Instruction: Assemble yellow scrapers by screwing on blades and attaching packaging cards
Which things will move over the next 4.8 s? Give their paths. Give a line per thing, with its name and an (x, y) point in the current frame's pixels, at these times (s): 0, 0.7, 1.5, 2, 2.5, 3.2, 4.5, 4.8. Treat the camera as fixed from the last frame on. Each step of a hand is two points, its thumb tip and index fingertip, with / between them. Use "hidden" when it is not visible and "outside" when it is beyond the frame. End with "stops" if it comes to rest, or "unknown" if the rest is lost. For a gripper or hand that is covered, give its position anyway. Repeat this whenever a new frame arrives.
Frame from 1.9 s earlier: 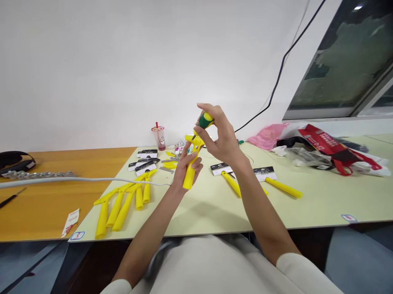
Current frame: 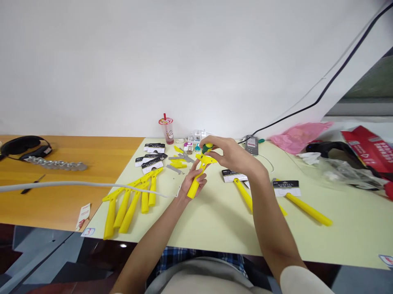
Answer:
yellow scraper: (200, 172) (200, 189) (201, 182) (197, 177) (194, 175) (171, 168) (176, 169) (182, 170)
green and yellow screwdriver: (206, 148) (214, 178) (214, 159) (206, 153) (201, 152) (205, 160) (207, 155) (219, 145)
left hand: (203, 171)/(200, 159) (205, 186)/(201, 168) (205, 179)/(203, 164) (201, 175)/(198, 161) (197, 172)/(194, 158) (172, 164)/(166, 153) (178, 165)/(172, 152) (184, 166)/(180, 155)
right hand: (209, 153)/(197, 148) (220, 182)/(201, 176) (215, 163)/(210, 160) (207, 159)/(204, 154) (198, 156)/(198, 152) (200, 165)/(202, 160) (204, 159)/(206, 156) (212, 147)/(216, 144)

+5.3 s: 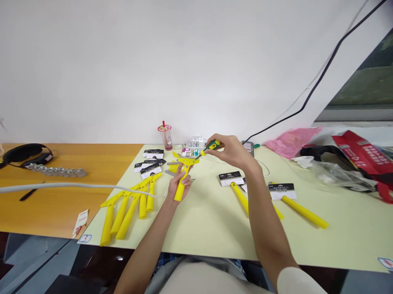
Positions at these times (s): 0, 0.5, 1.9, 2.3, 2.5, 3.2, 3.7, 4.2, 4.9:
green and yellow screwdriver: (210, 148) (207, 148) (208, 148) (208, 148) (207, 148) (207, 149) (215, 150) (230, 156) (227, 154)
right hand: (205, 150)/(207, 147) (202, 152)/(204, 148) (202, 151)/(205, 148) (202, 152)/(204, 148) (202, 152)/(203, 149) (203, 153)/(203, 150) (211, 153)/(213, 150) (228, 159)/(228, 157) (225, 156)/(226, 155)

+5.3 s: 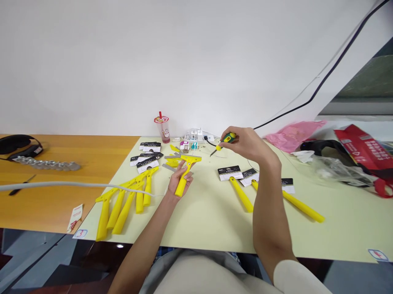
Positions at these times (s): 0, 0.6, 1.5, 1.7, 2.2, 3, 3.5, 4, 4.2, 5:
green and yellow screwdriver: (225, 141) (216, 143) (213, 144) (213, 144) (212, 145) (210, 145) (207, 146) (206, 143) stops
right hand: (219, 143)/(223, 142) (209, 146)/(213, 144) (208, 148)/(210, 146) (208, 148)/(210, 146) (207, 149)/(208, 146) (206, 149)/(207, 147) (203, 150)/(203, 148) (202, 142)/(201, 137) (205, 144)/(199, 135) (200, 141)/(199, 136)

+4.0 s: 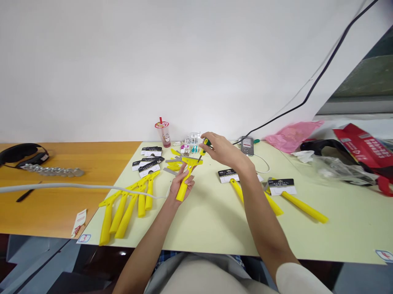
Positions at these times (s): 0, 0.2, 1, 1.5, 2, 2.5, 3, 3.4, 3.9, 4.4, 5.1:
green and yellow screwdriver: (205, 146) (205, 146) (204, 145) (202, 147) (200, 146) (198, 149) (198, 147) stops
right hand: (201, 145)/(199, 140) (204, 147)/(197, 138) (198, 144)/(198, 139) (199, 147)/(196, 144) (196, 149)/(195, 145) (196, 152)/(191, 147) (197, 151)/(191, 145) (197, 152)/(193, 149) stops

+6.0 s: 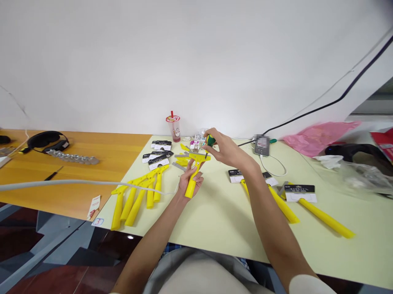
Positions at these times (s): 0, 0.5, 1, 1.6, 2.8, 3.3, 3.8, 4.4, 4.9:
yellow scraper: (195, 171) (194, 173) (188, 170) (172, 172) (156, 171) (147, 169) (165, 169) (201, 94) (201, 112)
green and yellow screwdriver: (210, 143) (208, 143) (190, 135) (173, 134) (181, 130) (196, 128) (212, 127) (246, 142) (235, 142)
black and white packaging card: (158, 161) (158, 161) (158, 161) (158, 161) (158, 161) (158, 155) (193, 122) (220, 140) (211, 138)
left hand: (197, 168)/(194, 156) (196, 167)/(194, 157) (188, 163)/(186, 154) (170, 162)/(166, 161) (156, 161)/(153, 160) (147, 159)/(144, 157) (166, 161)/(164, 161) (207, 88)/(201, 88) (207, 105)/(200, 103)
right hand: (206, 146)/(204, 140) (200, 149)/(205, 141) (184, 139)/(185, 131) (168, 138)/(170, 128) (176, 126)/(177, 119) (164, 160)/(160, 156) (200, 128)/(204, 129) (237, 144)/(232, 147) (233, 143)/(226, 144)

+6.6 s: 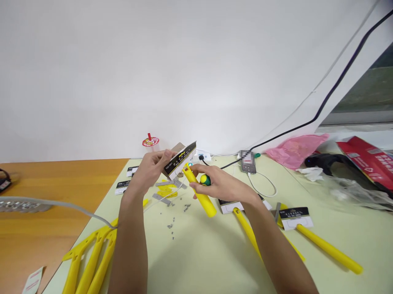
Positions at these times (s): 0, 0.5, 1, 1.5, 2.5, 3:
yellow scraper: (193, 180) (198, 185) (193, 182) (194, 161) (199, 158) (193, 163)
green and yellow screwdriver: (205, 180) (204, 177) (204, 175) (209, 169) (211, 165) (209, 170)
black and white packaging card: (180, 161) (180, 167) (178, 164) (179, 150) (192, 145) (182, 135)
left hand: (174, 149)/(181, 158) (173, 163)/(187, 153) (183, 159)/(181, 152) (164, 141)/(173, 136) (194, 160)/(184, 137) (175, 141)/(165, 131)
right hand: (191, 185)/(187, 176) (183, 179)/(196, 184) (184, 176)/(187, 178) (191, 165)/(186, 151) (190, 160)/(202, 159) (186, 166)/(188, 154)

